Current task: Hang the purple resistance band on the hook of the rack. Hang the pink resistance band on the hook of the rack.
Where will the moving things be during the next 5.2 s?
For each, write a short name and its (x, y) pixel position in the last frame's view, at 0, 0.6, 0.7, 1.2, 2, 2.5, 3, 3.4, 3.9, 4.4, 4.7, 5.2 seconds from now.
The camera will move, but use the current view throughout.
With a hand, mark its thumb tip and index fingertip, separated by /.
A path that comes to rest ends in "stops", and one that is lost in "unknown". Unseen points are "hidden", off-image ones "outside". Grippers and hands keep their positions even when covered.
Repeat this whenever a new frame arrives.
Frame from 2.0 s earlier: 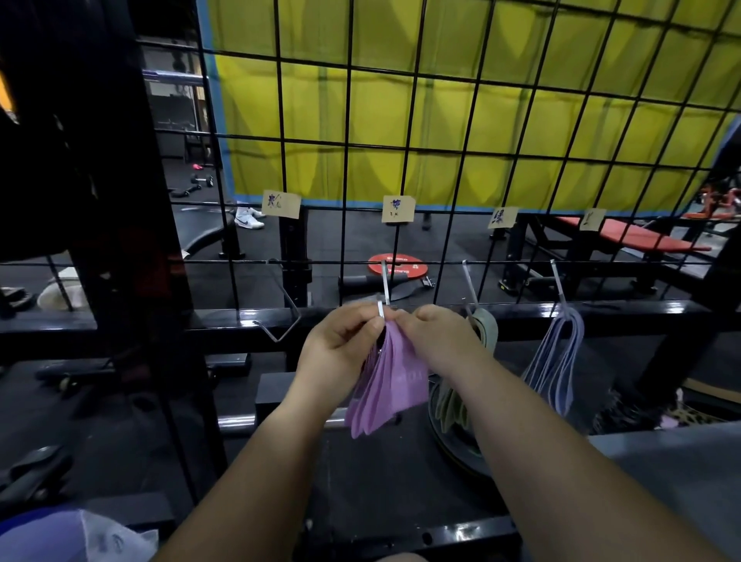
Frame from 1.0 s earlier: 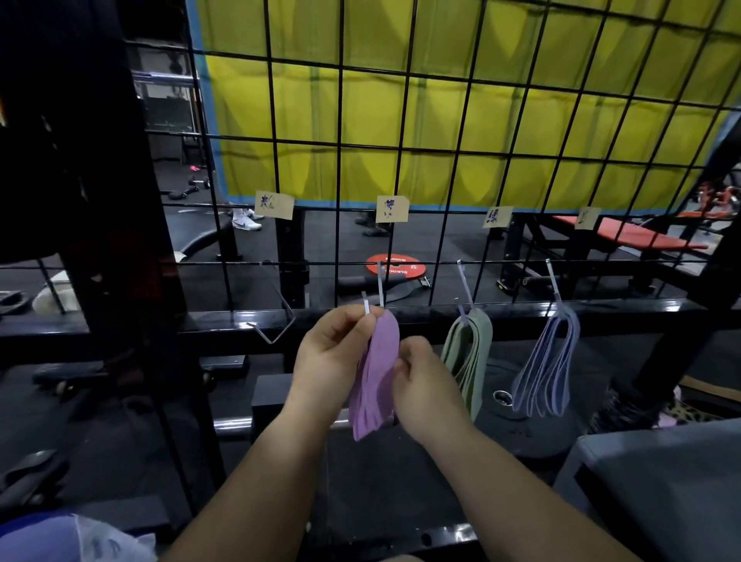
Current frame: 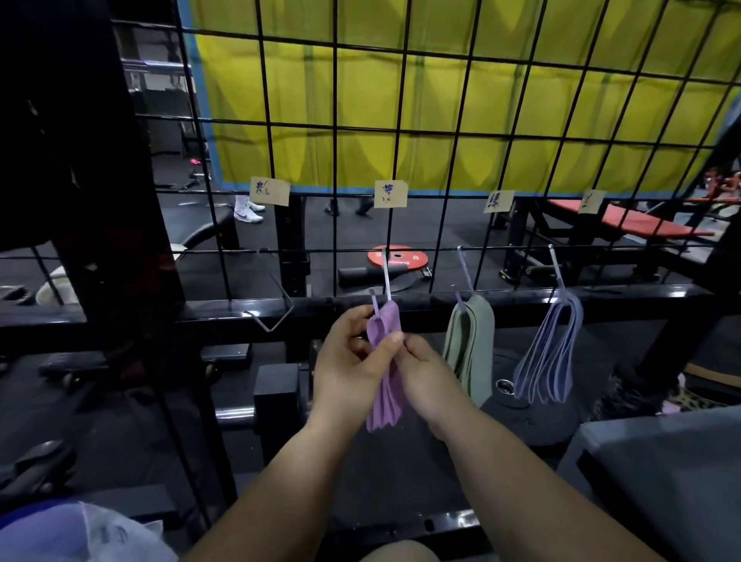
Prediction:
pink resistance band: hidden hidden hidden hidden hidden hidden outside outside outside outside outside (624, 468)
left hand: (397, 332)/(381, 312) (389, 370)/(369, 347) (388, 373)/(374, 354) (379, 376)/(384, 390) (385, 406)/(387, 415) (396, 435)/(406, 452) (590, 477)/(583, 496) outside outside outside outside (627, 405)/(634, 411)
right hand: (391, 333)/(379, 347) (393, 381)/(379, 393) (391, 385)/(377, 400) (392, 396)/(388, 416) (401, 409)/(396, 434) (444, 432)/(437, 470) (656, 497)/(642, 533) outside outside outside outside (634, 440)/(611, 409)

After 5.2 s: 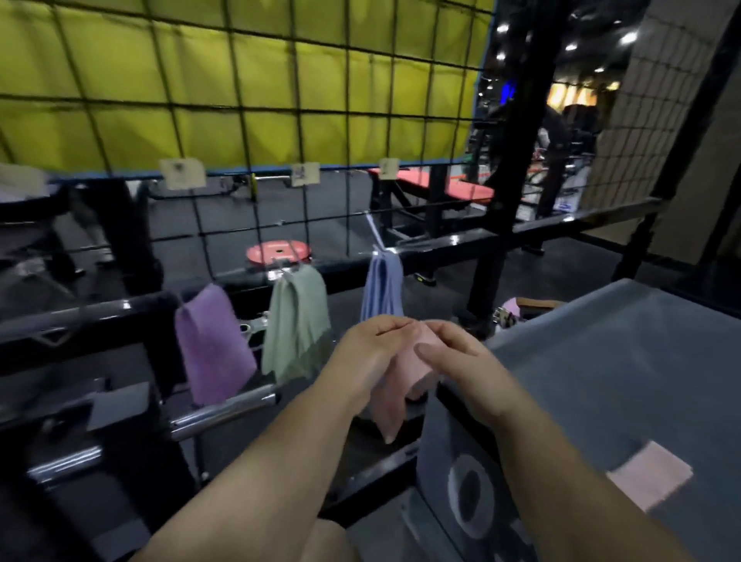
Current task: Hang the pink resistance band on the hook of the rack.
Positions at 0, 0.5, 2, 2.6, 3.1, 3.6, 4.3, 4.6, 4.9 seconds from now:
pink resistance band: (404, 373) (197, 370) (8, 333) (40, 336) (60, 350) (51, 370) (54, 387) (66, 377) (78, 381)
left hand: (417, 326)/(424, 330) (234, 321)/(237, 328) outside/(6, 314) (34, 314)/(33, 307) (21, 333)/(24, 296) (1, 323)/(38, 312) (4, 337)/(25, 313) (3, 327)/(43, 314) (18, 311)/(60, 319)
right hand: (420, 351)/(409, 334) (231, 344)/(244, 345) (42, 292)/(49, 311) (47, 294)/(19, 308) (51, 311)/(47, 324) (26, 308)/(40, 334) (73, 331)/(65, 351) (34, 315)/(68, 360) (78, 322)/(84, 362)

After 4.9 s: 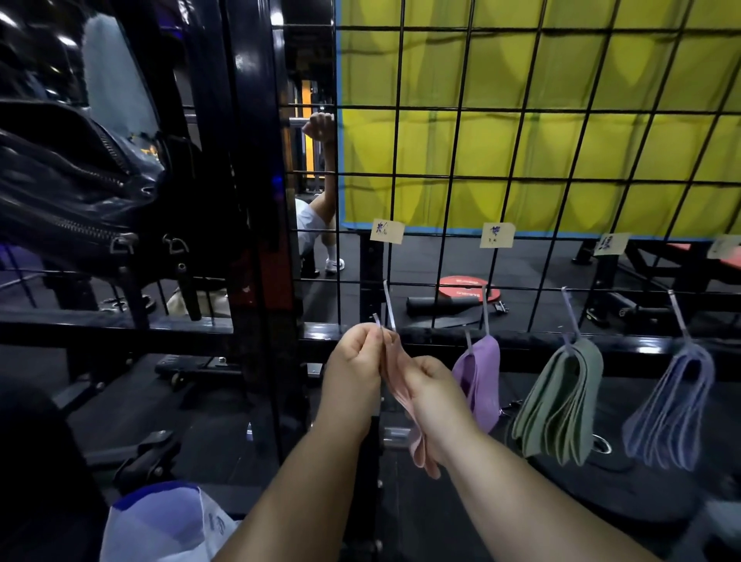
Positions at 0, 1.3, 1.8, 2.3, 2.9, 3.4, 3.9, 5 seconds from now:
pink resistance band: (405, 396) (393, 386) (396, 394) stops
left hand: (376, 327)/(396, 340) (392, 423)/(403, 438) (401, 430)/(409, 458) (396, 439)/(403, 480) (406, 463)/(420, 497) (581, 500)/(581, 547) outside outside
right hand: (400, 343)/(397, 377) (405, 417)/(393, 425) (414, 434)/(411, 464) (417, 445)/(417, 475) (445, 444)/(448, 490) (624, 500)/(633, 559) outside outside

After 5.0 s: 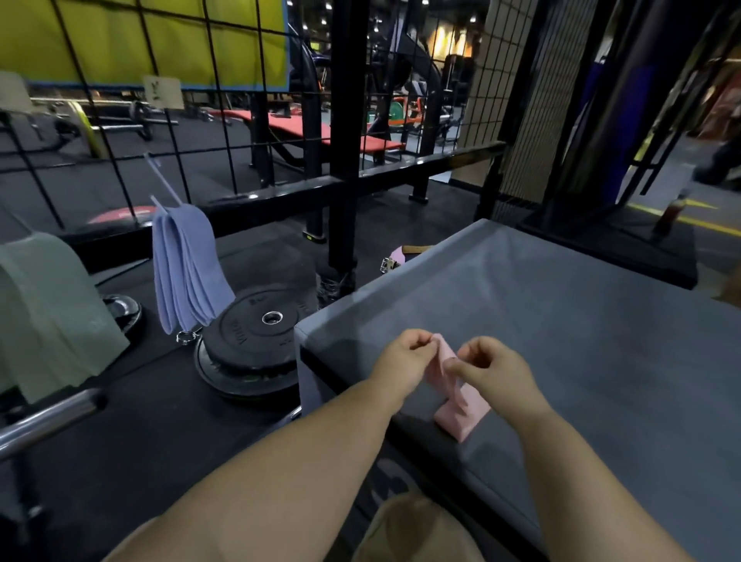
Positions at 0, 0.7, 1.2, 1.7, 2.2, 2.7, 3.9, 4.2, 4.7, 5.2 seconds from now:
pink resistance band: (446, 371) (262, 340) outside outside outside outside outside outside outside outside
left hand: (434, 340)/(438, 342) (222, 294)/(222, 291) outside outside outside outside outside outside outside outside
right hand: (446, 365)/(459, 362) (203, 287)/(242, 290) outside outside outside outside outside outside outside outside

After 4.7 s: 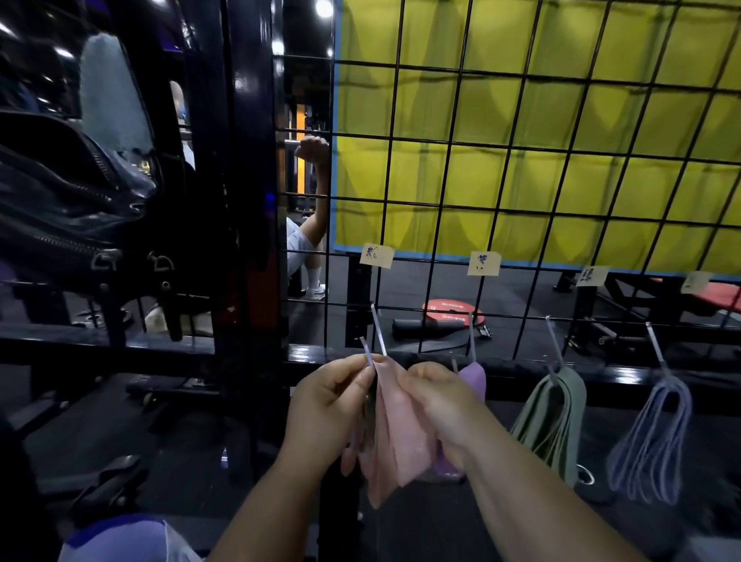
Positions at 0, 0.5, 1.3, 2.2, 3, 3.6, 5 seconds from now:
pink resistance band: (402, 423) (388, 432) (380, 409) (384, 421) (383, 432) (386, 433) hidden
left hand: (372, 369)/(391, 360) (371, 367)/(383, 357) (376, 414)/(380, 405) (384, 452)/(386, 475) (385, 489)/(386, 508) (379, 483)/(390, 511) outside
right hand: (393, 369)/(396, 388) (384, 387)/(380, 383) (387, 416)/(377, 423) (399, 458)/(394, 481) (398, 480)/(392, 494) (402, 482)/(405, 504) outside

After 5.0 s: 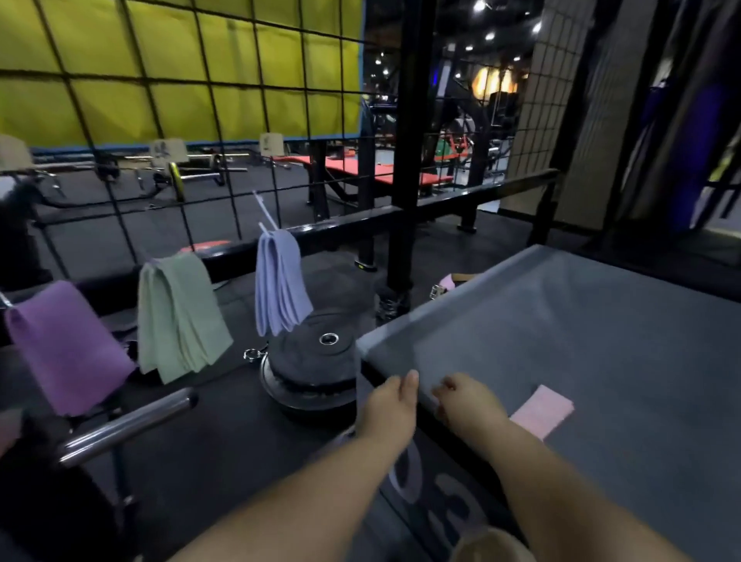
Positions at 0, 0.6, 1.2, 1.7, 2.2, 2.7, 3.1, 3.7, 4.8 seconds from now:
pink resistance band: (541, 414) (541, 414) (535, 408) (427, 373) (256, 385) (111, 401) outside outside outside
left hand: (411, 369)/(409, 396) (507, 424)/(495, 423) (508, 398)/(512, 400) (426, 333)/(433, 339) (279, 318)/(265, 331) (158, 368)/(141, 345) outside outside outside
right hand: (436, 389)/(438, 404) (547, 466)/(554, 455) (524, 412)/(536, 432) (460, 348)/(470, 361) (275, 352)/(298, 343) (121, 343)/(161, 335) outside/(11, 364) outside outside

